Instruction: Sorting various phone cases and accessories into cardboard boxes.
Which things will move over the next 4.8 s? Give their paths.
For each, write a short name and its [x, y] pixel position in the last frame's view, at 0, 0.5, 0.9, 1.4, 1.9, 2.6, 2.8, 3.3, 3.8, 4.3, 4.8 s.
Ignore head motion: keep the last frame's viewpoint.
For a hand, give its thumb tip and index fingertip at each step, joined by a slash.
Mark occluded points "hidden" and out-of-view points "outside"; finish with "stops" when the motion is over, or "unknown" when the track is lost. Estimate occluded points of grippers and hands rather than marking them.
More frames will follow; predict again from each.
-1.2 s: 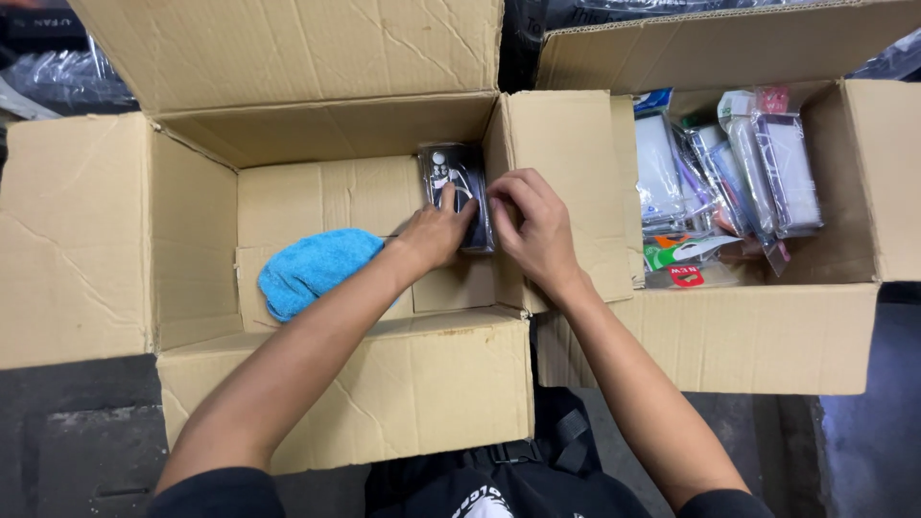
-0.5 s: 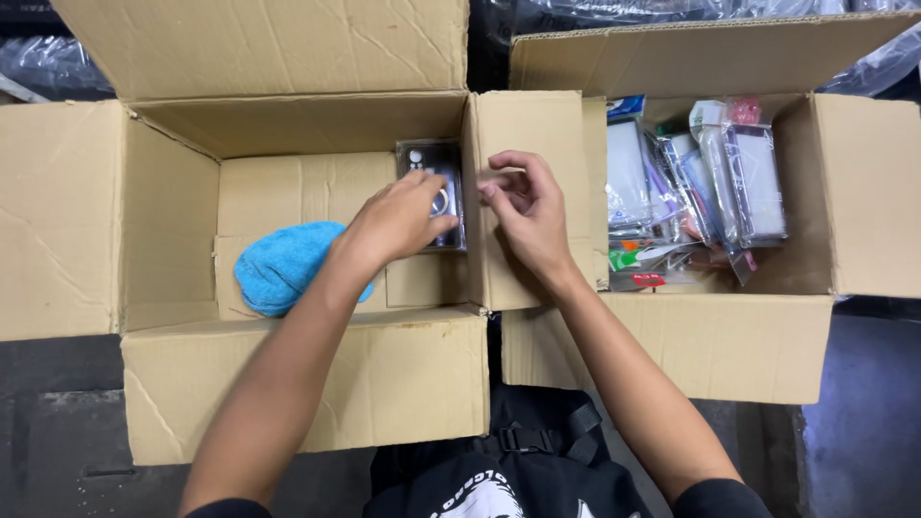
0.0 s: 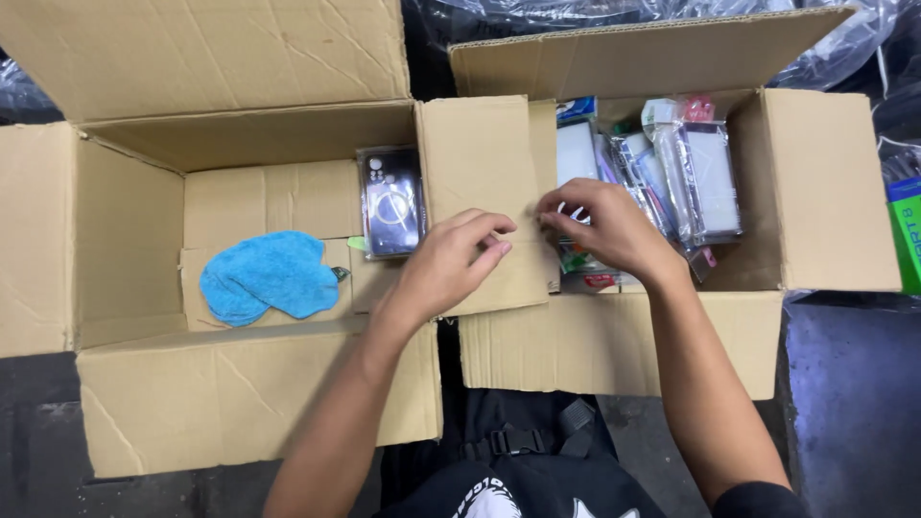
black phone case in clear bag with orange tag: [583, 259] [595, 250] [598, 238] [636, 229] [615, 183] [423, 185] [372, 192] [277, 173] [268, 172] [291, 199] [345, 212]
left hand: [505, 248]/[508, 231] [516, 235]/[520, 225] [520, 243]/[524, 231] [590, 244]/[577, 201] [564, 199]/[555, 183] [394, 191]/[399, 185] [354, 193]/[359, 184] [320, 226]/[293, 176] [334, 235]/[338, 220] [328, 236]/[306, 220] [403, 262]/[390, 235]
right hand: [549, 224]/[541, 211] [596, 240]/[589, 231] [614, 217]/[610, 218] [641, 194]/[634, 191] [640, 198]/[679, 113] [533, 247]/[514, 189] [473, 256]/[459, 199] [393, 220]/[395, 209] [369, 220]/[378, 207] [379, 198]/[376, 190] [377, 201]/[373, 192]

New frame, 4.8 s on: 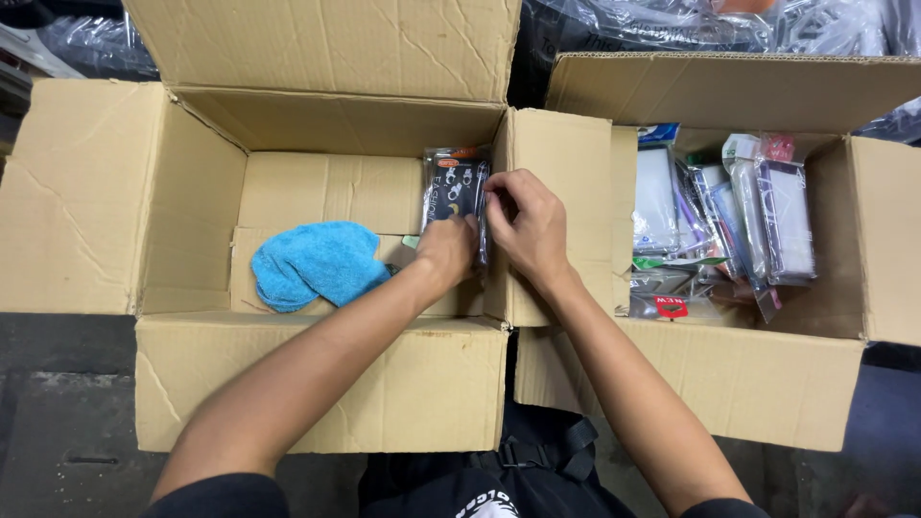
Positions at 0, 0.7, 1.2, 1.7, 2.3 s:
stack of packaged phone cases, dark ring case on top: [466, 209] [466, 209] [461, 210] [454, 197] [475, 174]
black phone case in clear bag with orange tag: [452, 201] [445, 223] [454, 223] [406, 196] [436, 176]
left hand: [471, 260]/[462, 231] [431, 203]/[404, 194] [459, 208]/[449, 204] [409, 174]/[427, 176] [447, 144]/[453, 165]
right hand: [493, 194]/[493, 185] [495, 196]/[494, 189] [491, 197]/[488, 189] [467, 202]/[485, 180] [459, 217]/[496, 148]

